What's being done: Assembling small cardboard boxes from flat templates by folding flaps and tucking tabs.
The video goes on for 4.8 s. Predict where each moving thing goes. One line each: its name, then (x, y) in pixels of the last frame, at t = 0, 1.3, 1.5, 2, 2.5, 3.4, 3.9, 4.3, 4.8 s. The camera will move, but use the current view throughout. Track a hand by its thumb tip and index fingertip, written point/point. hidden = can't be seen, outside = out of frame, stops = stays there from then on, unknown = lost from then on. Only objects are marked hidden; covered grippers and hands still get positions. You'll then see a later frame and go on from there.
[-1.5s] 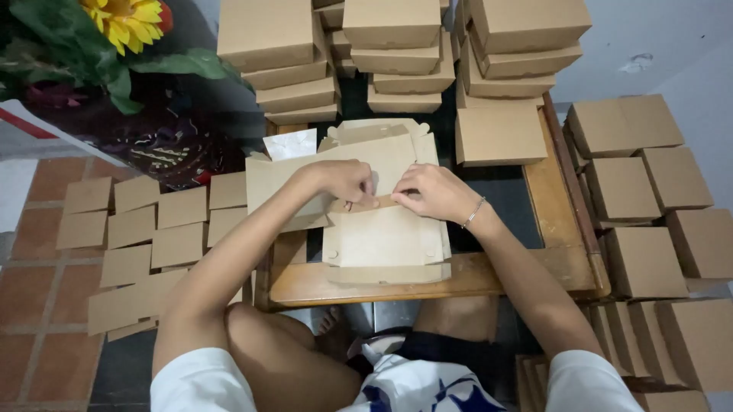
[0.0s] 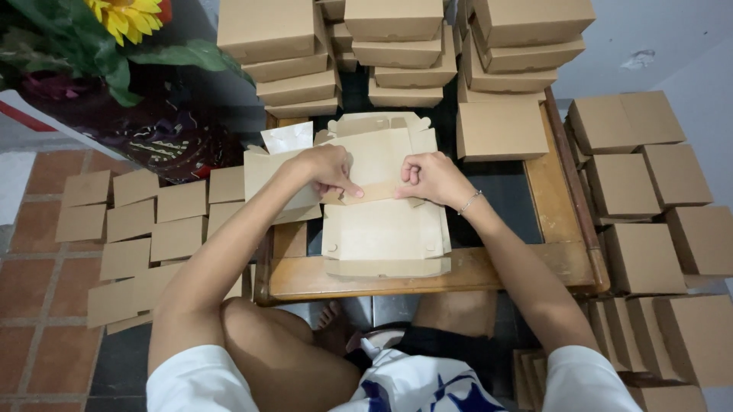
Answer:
brown cardboard box template: (329, 172) (322, 171) (322, 171) (323, 169) (327, 169) (322, 170) (320, 171) (316, 170) (303, 174)
left hand: (358, 196)/(337, 192) (365, 188)/(335, 189) (362, 185)/(336, 188) (360, 191)/(343, 182) (363, 192)/(341, 190) (398, 196)/(379, 180) (394, 188)/(379, 191) (388, 192)/(375, 196) (373, 200)/(366, 193)
right hand: (396, 200)/(407, 183) (357, 198)/(376, 178) (352, 203)/(369, 180) (338, 203)/(365, 176) (384, 199)/(407, 175) (409, 211)/(413, 185) (408, 213)/(409, 191) (402, 210)/(404, 195) (390, 210)/(389, 200)

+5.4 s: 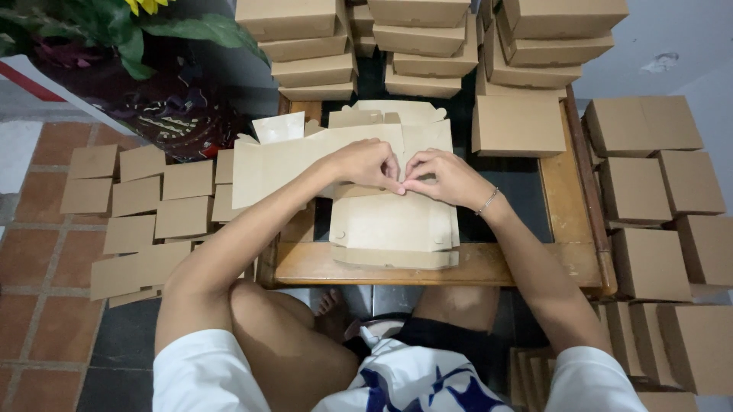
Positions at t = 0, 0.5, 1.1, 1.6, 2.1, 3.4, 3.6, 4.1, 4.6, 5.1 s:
brown cardboard box template: (318, 160) (318, 161) (318, 162) (314, 166) (311, 168) (314, 169) (314, 169) (315, 174) (315, 183) (349, 160)
left hand: (400, 194)/(390, 189) (394, 187)/(391, 188) (392, 183)/(387, 184) (398, 190)/(391, 188) (388, 210)/(385, 195) (330, 218)/(327, 189) (319, 225)/(309, 192) (316, 238)/(299, 214) (325, 200)/(314, 214) (339, 130)/(347, 148)
right hand: (406, 187)/(410, 188) (409, 185)/(415, 186) (412, 186)/(418, 184) (408, 190)/(414, 184) (407, 189)/(411, 184) (406, 185)/(416, 178) (406, 181)/(415, 175) (411, 172)/(419, 168) (419, 167)/(424, 163) (407, 152)/(412, 150)

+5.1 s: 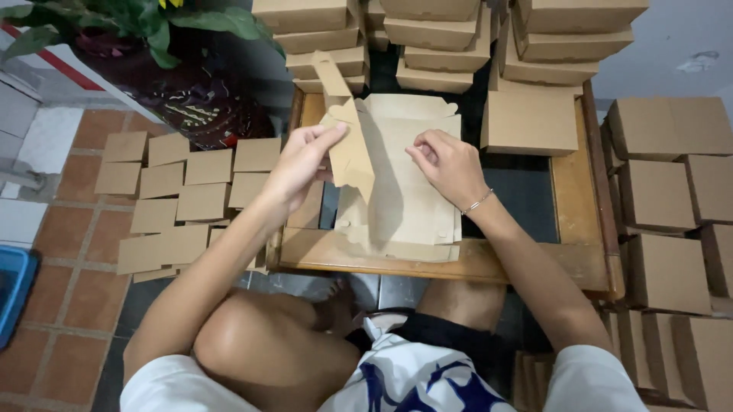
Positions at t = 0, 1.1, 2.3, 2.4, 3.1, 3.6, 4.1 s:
brown cardboard box template: (350, 154) (344, 117) (368, 148) (368, 147) (362, 145) (365, 140) (369, 130)
left hand: (340, 125)/(350, 143) (385, 123)/(376, 110) (413, 148)/(413, 145) (409, 149)/(410, 145) (398, 142)/(406, 149) (401, 140)/(405, 143) (402, 141)/(407, 135)
right hand: (412, 147)/(418, 145) (410, 140)/(422, 140) (431, 169)/(412, 118) (426, 156)/(411, 119) (409, 142)/(405, 123) (410, 143)/(413, 121) (414, 142)/(428, 128)

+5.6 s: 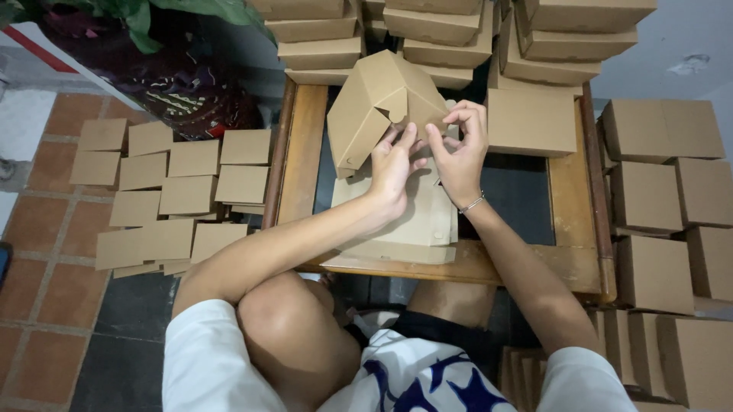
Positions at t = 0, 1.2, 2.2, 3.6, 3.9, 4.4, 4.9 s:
brown cardboard box template: (387, 105) (387, 106) (382, 125) (420, 135) (383, 147) (351, 176) (354, 169)
left hand: (412, 121)/(414, 124) (413, 121)/(416, 121) (419, 124)/(425, 128) (419, 130)/(407, 112) (388, 127)/(386, 111) (410, 143)/(414, 107) (391, 162)/(402, 126)
right hand: (433, 120)/(448, 121) (440, 117)/(453, 116) (425, 127)/(432, 104) (434, 127)/(428, 130) (423, 145)/(424, 153) (419, 143)/(414, 140) (424, 144)/(419, 142)

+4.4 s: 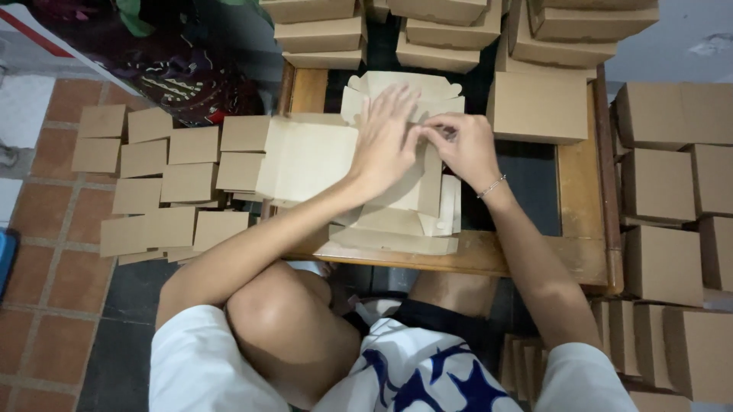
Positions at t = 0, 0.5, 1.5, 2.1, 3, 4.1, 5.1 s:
brown cardboard box template: (353, 166) (356, 158) (384, 113) (379, 138) (380, 139) (390, 162) (396, 163)
left hand: (416, 130)/(420, 92) (396, 151)/(408, 112) (380, 114)/(361, 60) (417, 191)/(415, 178) (427, 127)/(436, 111) (441, 135)/(450, 118) (448, 111)/(455, 111)
right hand: (425, 130)/(420, 127) (431, 132)/(426, 130) (463, 96)/(464, 82) (465, 98)/(459, 101) (436, 119)/(462, 84) (480, 102)/(492, 97) (448, 118)/(473, 100)

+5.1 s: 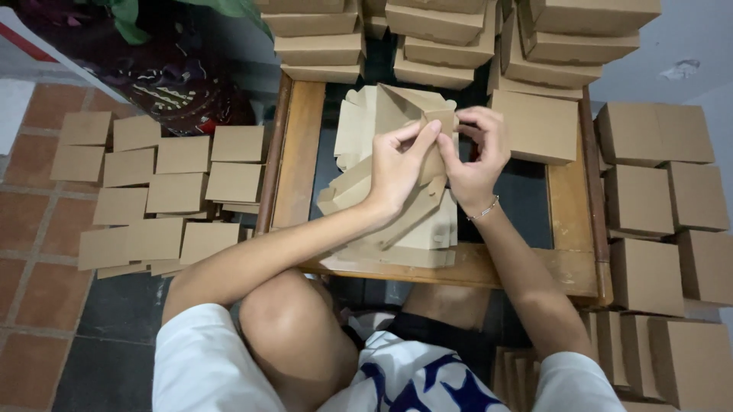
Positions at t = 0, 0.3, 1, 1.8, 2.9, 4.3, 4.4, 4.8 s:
brown cardboard box template: (392, 169) (389, 165) (375, 143) (375, 138) (387, 140) (414, 112) (414, 110) (402, 114)
left hand: (440, 121)/(447, 122) (437, 128)/(446, 132) (426, 142)/(436, 119) (427, 145)/(435, 127) (430, 131)/(437, 161) (456, 115)/(470, 97) (453, 117)/(469, 110) (443, 125)/(456, 110)
right hand: (441, 127)/(464, 112) (439, 126)/(447, 108) (427, 134)/(439, 111) (426, 134)/(443, 123) (433, 125)/(443, 126) (446, 100)/(456, 98) (448, 107)/(458, 104) (474, 94)/(464, 82)

